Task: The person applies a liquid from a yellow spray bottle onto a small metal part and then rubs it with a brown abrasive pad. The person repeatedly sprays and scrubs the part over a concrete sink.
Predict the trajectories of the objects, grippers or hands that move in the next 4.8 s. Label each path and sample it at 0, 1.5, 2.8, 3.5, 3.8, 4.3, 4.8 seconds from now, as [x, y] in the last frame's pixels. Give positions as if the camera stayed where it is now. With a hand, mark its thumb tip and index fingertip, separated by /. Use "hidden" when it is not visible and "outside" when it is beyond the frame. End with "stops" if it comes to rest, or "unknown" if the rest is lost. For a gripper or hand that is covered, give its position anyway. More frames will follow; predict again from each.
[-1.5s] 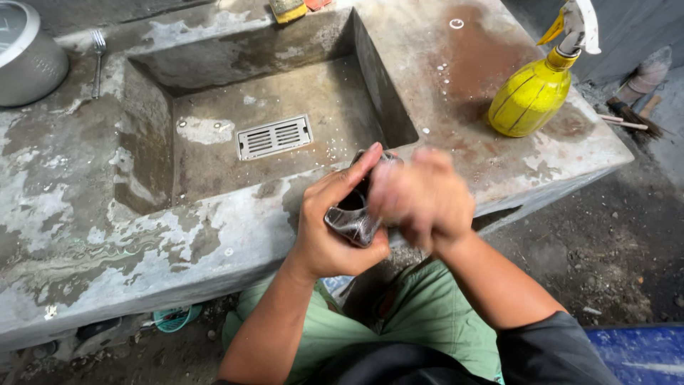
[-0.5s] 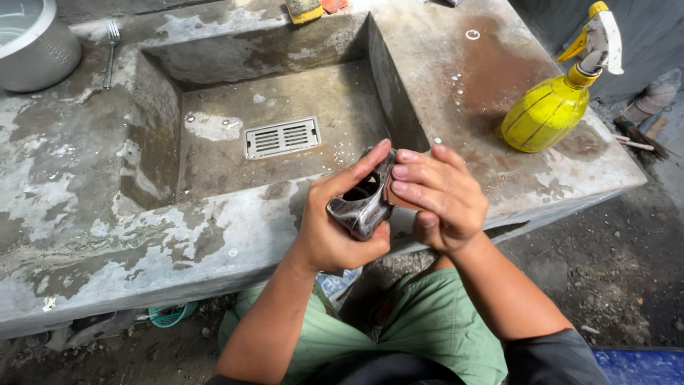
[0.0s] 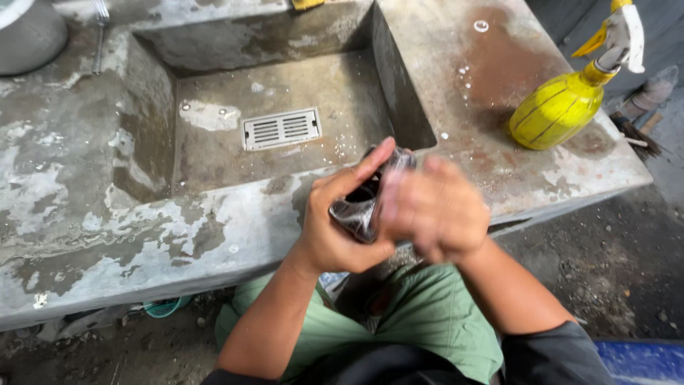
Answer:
small hollow metal part: [363, 201] [372, 193] [365, 206] [324, 193] [326, 187] [320, 195] [321, 199]
brown abrasive pad: hidden [396, 251] hidden hidden hidden hidden [331, 190]
left hand: [390, 233]/[391, 144] [396, 232]/[407, 143] [395, 256]/[365, 165] [362, 243]/[318, 160] [368, 250]/[320, 160] [356, 224]/[327, 140] [349, 221]/[323, 141]
right hand: [410, 236]/[384, 216] [419, 220]/[399, 202] [406, 272]/[378, 250] [370, 241]/[339, 229] [374, 229]/[340, 217] [376, 201]/[348, 189] [371, 203]/[347, 194]

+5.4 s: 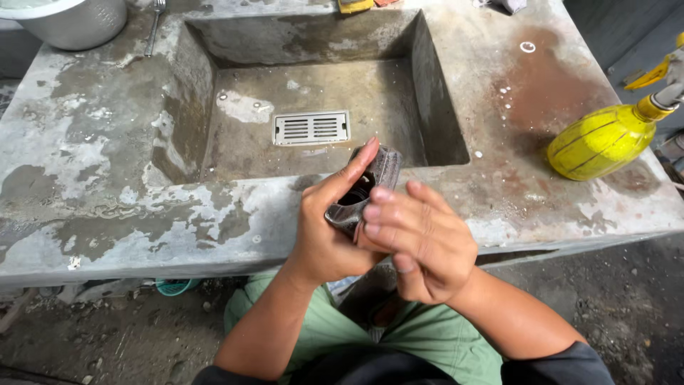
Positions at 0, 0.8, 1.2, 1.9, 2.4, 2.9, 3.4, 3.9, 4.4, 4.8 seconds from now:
small hollow metal part: [362, 192] [364, 210] [367, 209] [356, 211] [368, 217] [363, 209] [364, 204] [370, 200] [363, 196] [366, 206]
brown abrasive pad: [366, 240] hidden hidden hidden [380, 187] [381, 194] [373, 227] [365, 261] [362, 238] [363, 241]
left hand: [389, 232]/[369, 148] [387, 238]/[380, 158] [391, 242]/[388, 157] [384, 243]/[377, 159] [386, 239]/[384, 155] [381, 229]/[377, 147] [391, 238]/[377, 152] [397, 246]/[381, 158] [387, 231]/[371, 155] [387, 231]/[379, 148]
right hand: [408, 222]/[381, 207] [417, 213]/[390, 197] [414, 236]/[386, 223] [405, 230]/[381, 209] [417, 219]/[390, 201] [414, 227]/[387, 215] [411, 237]/[385, 223] [407, 243]/[378, 227] [414, 229]/[385, 213] [419, 226]/[392, 210]

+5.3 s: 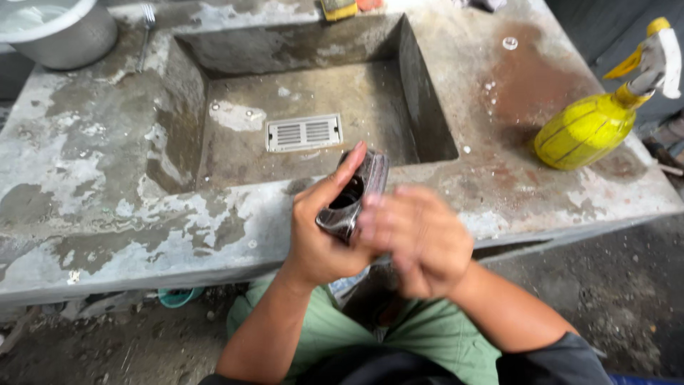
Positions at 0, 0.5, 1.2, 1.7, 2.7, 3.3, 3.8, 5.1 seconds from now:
small hollow metal part: [352, 198] [353, 192] [358, 206] [353, 205] [358, 204] [391, 179] [369, 186] [348, 197]
brown abrasive pad: [352, 244] [354, 249] [372, 182] [371, 182] [376, 190] [344, 251] [382, 204] hidden
left hand: [379, 221]/[360, 144] [384, 241]/[357, 157] [380, 231]/[367, 154] [371, 227]/[356, 144] [384, 225]/[360, 147] [404, 240]/[380, 145] [407, 228]/[384, 136] [379, 235]/[364, 145]
right hand: [397, 225]/[373, 216] [398, 229]/[368, 217] [407, 207]/[384, 192] [401, 207]/[378, 192] [403, 212]/[381, 194] [380, 263]/[361, 234] [402, 227]/[385, 194] [386, 235]/[360, 209]

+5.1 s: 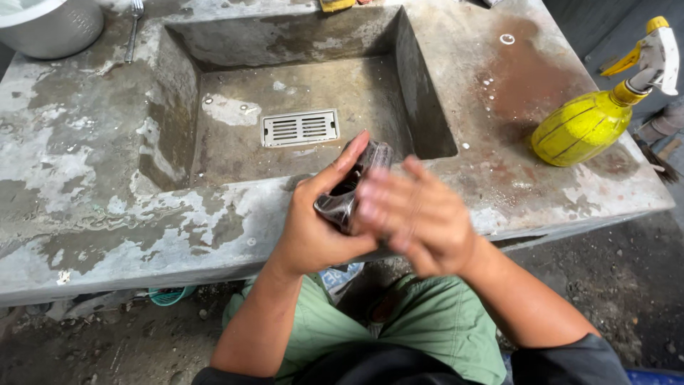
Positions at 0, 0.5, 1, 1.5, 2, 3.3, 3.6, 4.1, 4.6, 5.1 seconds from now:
small hollow metal part: [347, 192] [349, 218] [351, 206] [358, 215] [352, 205] [355, 204] [349, 199] [347, 201] [352, 191] [352, 203]
brown abrasive pad: hidden hidden hidden hidden hidden hidden [358, 227] [369, 167] [366, 174] [363, 180]
left hand: [379, 232]/[365, 140] [386, 230]/[370, 150] [383, 237]/[365, 150] [391, 229]/[369, 144] [382, 235]/[364, 146] [389, 237]/[375, 143] [390, 236]/[360, 144] [369, 230]/[350, 144] [392, 244]/[361, 147] [375, 227]/[361, 143]
right hand: [387, 231]/[361, 204] [388, 216]/[360, 189] [393, 237]/[366, 210] [395, 221]/[372, 191] [395, 237]/[364, 214] [402, 222]/[374, 194] [392, 218]/[365, 189] [398, 199]/[372, 170] [378, 239]/[344, 214] [400, 213]/[374, 186]

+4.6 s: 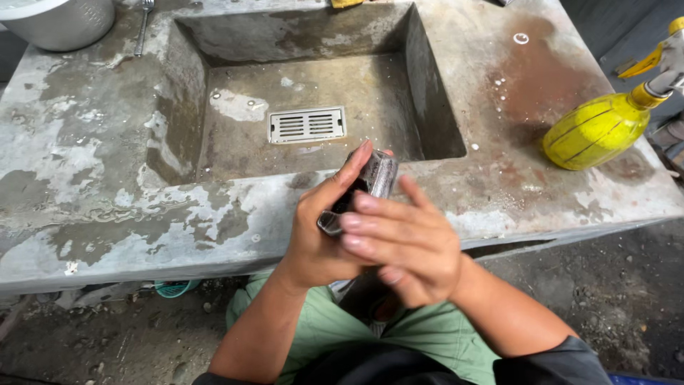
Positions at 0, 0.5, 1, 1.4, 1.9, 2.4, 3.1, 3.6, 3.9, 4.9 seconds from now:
small hollow metal part: [358, 191] [358, 203] [372, 193] [361, 207] [365, 195] [381, 189] [363, 211] [364, 196] [359, 204] [355, 200]
brown abrasive pad: [372, 174] [369, 181] hidden hidden hidden hidden hidden [355, 278] hidden hidden
left hand: [397, 246]/[368, 147] [380, 228]/[368, 142] [401, 255]/[382, 154] [384, 237]/[372, 144] [390, 249]/[371, 156] [396, 261]/[386, 155] [386, 239]/[376, 150] [396, 232]/[374, 149] [391, 251]/[367, 154] [389, 239]/[369, 144]
right hand: [383, 241]/[349, 215] [405, 215]/[380, 187] [402, 248]/[371, 221] [405, 233]/[369, 208] [385, 259]/[347, 236] [405, 254]/[368, 227] [412, 226]/[382, 195] [403, 265]/[368, 243] [411, 240]/[380, 219] [412, 231]/[378, 205]

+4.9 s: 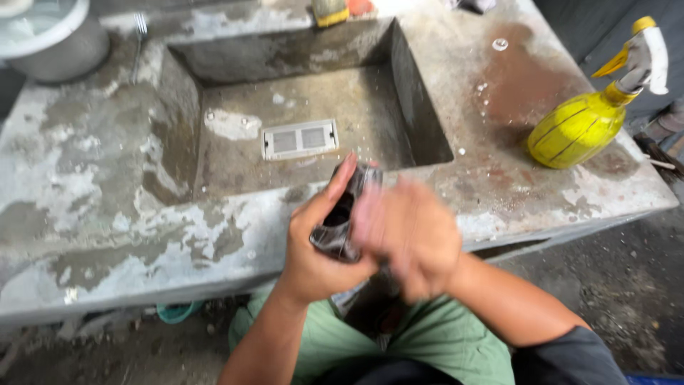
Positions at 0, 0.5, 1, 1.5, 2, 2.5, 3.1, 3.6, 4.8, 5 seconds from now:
small hollow metal part: [343, 213] [355, 216] [356, 217] [348, 210] [353, 208] [355, 205] [357, 207] [350, 211] stops
brown abrasive pad: hidden [374, 189] [372, 197] hidden hidden hidden [358, 273] hidden hidden hidden
left hand: [379, 249]/[352, 158] [372, 243]/[353, 160] [379, 237]/[357, 156] [384, 239]/[350, 160] [387, 246]/[357, 158] [392, 254]/[361, 162] [392, 265]/[359, 170] [396, 257]/[358, 167] [385, 258]/[356, 167] [381, 244]/[352, 161]
right hand: [400, 240]/[366, 216] [410, 226]/[378, 205] [401, 232]/[375, 210] [399, 248]/[367, 226] [388, 268]/[359, 249] [402, 249]/[370, 230] [398, 254]/[366, 233] [401, 247]/[371, 222] [386, 255]/[356, 234] [400, 250]/[373, 232]

